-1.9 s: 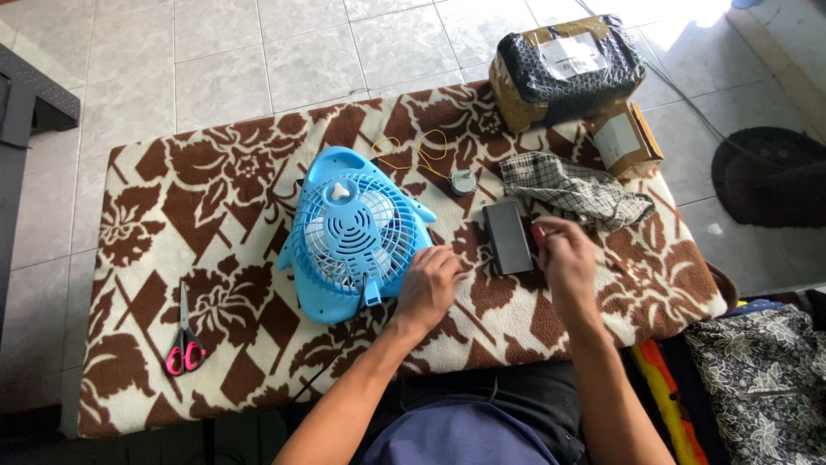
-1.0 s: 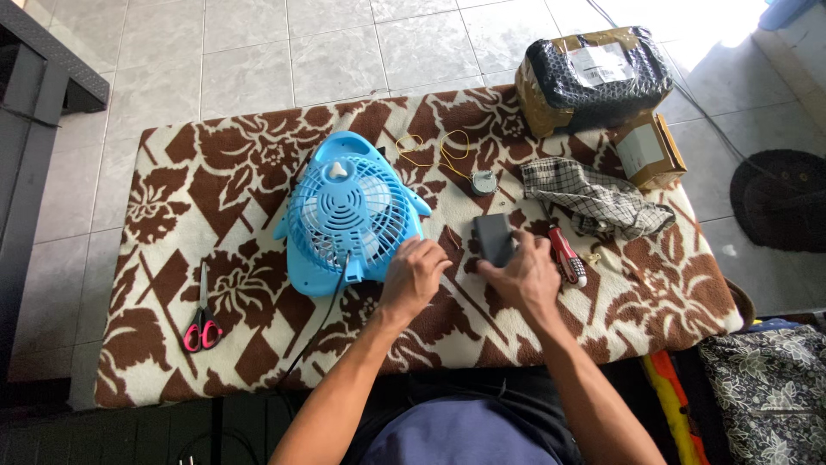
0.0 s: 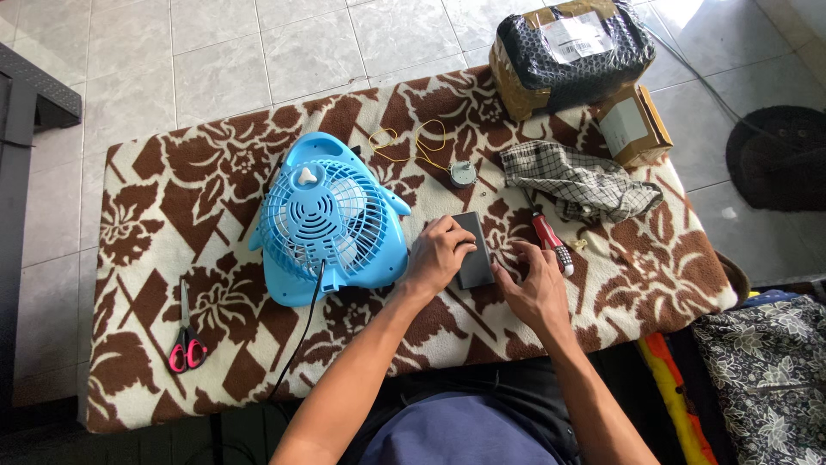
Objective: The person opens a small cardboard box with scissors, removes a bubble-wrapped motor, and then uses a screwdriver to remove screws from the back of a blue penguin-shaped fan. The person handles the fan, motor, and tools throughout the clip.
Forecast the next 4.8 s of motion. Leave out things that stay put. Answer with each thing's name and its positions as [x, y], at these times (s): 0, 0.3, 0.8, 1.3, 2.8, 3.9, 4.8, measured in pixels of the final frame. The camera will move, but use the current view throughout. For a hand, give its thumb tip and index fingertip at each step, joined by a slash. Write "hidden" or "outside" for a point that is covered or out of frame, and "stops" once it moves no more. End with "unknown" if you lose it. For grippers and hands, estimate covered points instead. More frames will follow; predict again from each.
dark grey rectangular case: [471, 249] [481, 232] stops
small screwdriver: hidden hidden [492, 190] [498, 221] [535, 216] [406, 173] [406, 175]
blue penguin-shaped fan: [325, 221] [325, 221] [325, 221] [325, 221] [325, 221] [311, 181] [311, 204]
left hand: [476, 246]/[472, 241] [467, 251]/[462, 237] [447, 289]/[439, 269] [454, 285]/[445, 262] [415, 268]/[406, 240] [368, 227]/[329, 150] [373, 227]/[328, 162]
right hand: [495, 268]/[517, 242] [508, 257]/[516, 241] [491, 199]/[491, 187] [491, 226]/[489, 227] [525, 216]/[517, 194] [412, 168]/[414, 160] [405, 175]/[405, 162]

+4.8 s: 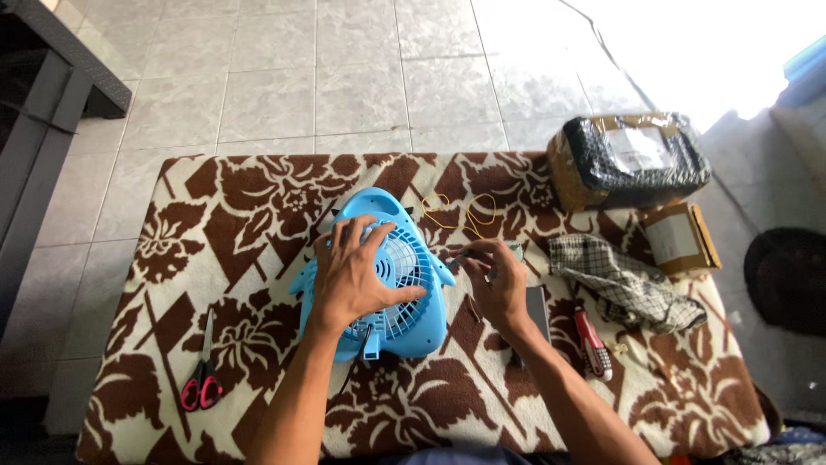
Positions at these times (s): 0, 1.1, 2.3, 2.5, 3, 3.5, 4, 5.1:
right hand: [464, 256]/[466, 244] [449, 261]/[450, 253] [445, 250]/[459, 255] [449, 249]/[456, 250] [448, 255]/[454, 253] [448, 244]/[459, 247] [453, 250]/[456, 249] [440, 251]/[461, 247]

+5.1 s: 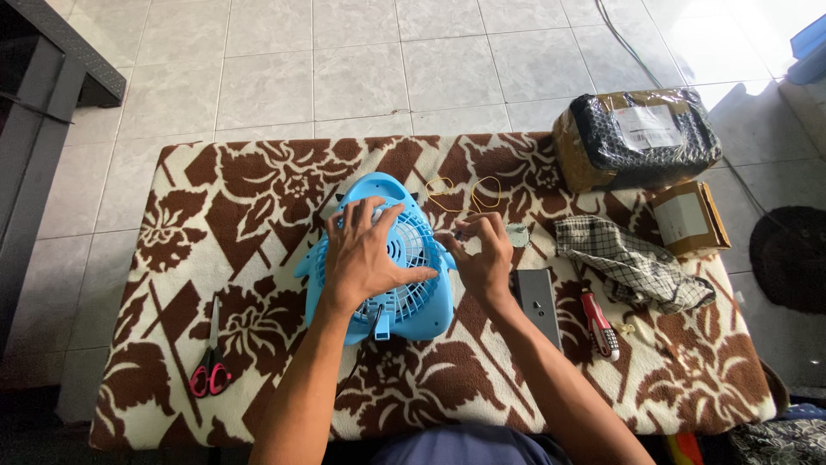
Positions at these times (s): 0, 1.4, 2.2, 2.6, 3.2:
right hand: [439, 236]/[460, 230] [440, 237]/[459, 227] [446, 231]/[460, 228] [460, 231]/[462, 220] [457, 236]/[452, 223]

